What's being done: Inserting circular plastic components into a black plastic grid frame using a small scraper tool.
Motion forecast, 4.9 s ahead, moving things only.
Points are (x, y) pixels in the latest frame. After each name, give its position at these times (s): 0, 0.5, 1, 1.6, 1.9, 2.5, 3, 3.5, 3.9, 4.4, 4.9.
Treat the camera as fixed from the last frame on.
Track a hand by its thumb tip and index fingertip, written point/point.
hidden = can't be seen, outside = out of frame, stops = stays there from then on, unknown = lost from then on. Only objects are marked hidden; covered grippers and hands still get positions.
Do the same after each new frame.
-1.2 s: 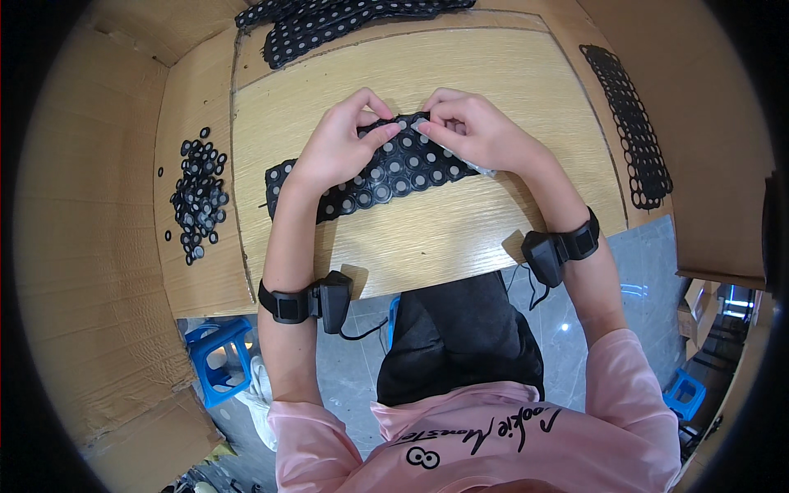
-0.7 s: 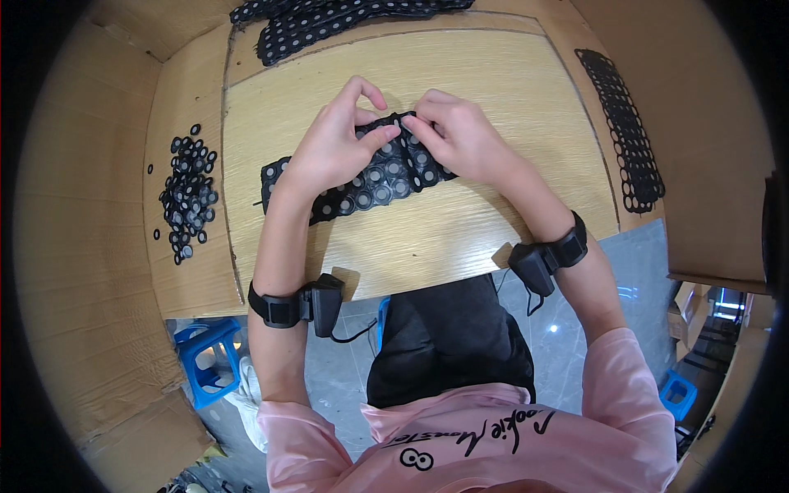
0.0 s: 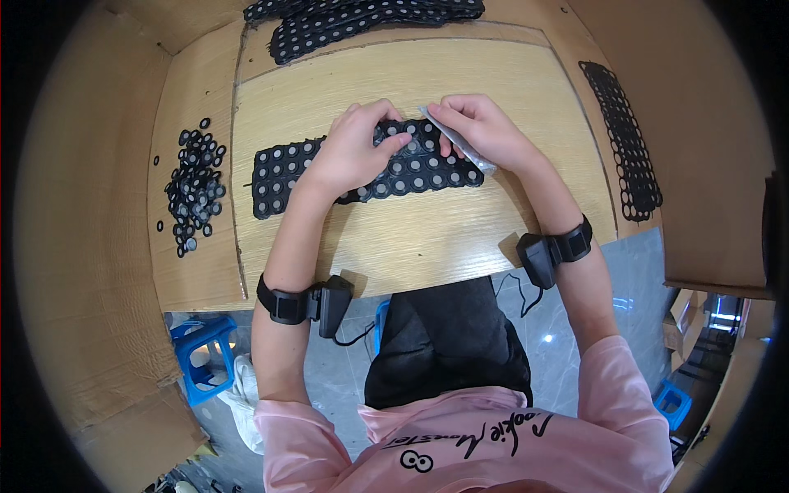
black grid sheet with gray discs: (369, 171) (366, 172) (367, 170) (361, 173) (358, 174) (360, 173) (358, 172) (357, 173) (352, 180) stops
small silver scraper tool: (457, 139) (456, 151) (431, 137) (456, 140) (457, 152) (454, 158) (446, 151) (458, 140) (456, 143) (460, 164) (459, 166)
left hand: (405, 138)/(392, 124) (405, 132)/(393, 117) (412, 138)/(394, 106) (410, 139)/(398, 127) (404, 134)/(391, 123) (406, 133)/(390, 121) (401, 133)/(391, 101) (409, 140)/(396, 130) (410, 145)/(400, 131) (408, 148)/(393, 130) (410, 148)/(392, 132)
right hand: (430, 108)/(438, 135) (427, 129)/(450, 138) (421, 123)/(439, 131) (430, 106)/(438, 137) (427, 123)/(448, 143) (424, 130)/(443, 141) (422, 121)/(437, 136) (429, 108)/(431, 133) (429, 107)/(433, 134) (427, 138)/(443, 158) (426, 139)/(442, 156)

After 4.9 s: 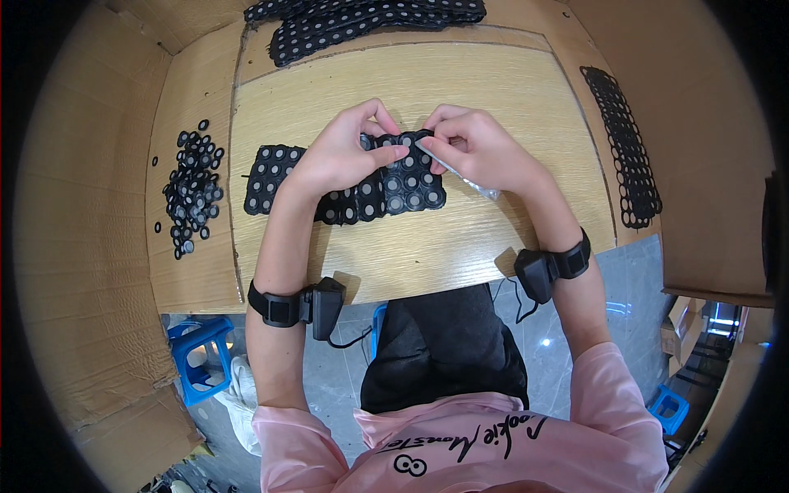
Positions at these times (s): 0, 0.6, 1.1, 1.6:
black grid sheet with gray discs: (349, 186) (349, 187) (363, 172) (435, 149)
small silver scraper tool: (457, 173) (482, 165) (501, 159) (547, 127)
left hand: (408, 153)/(391, 137) (412, 154)/(396, 138) (384, 142)/(350, 125) (350, 156)/(344, 146)
right hand: (425, 144)/(441, 162) (421, 141)/(433, 149) (467, 133)/(481, 150) (535, 111)/(549, 121)

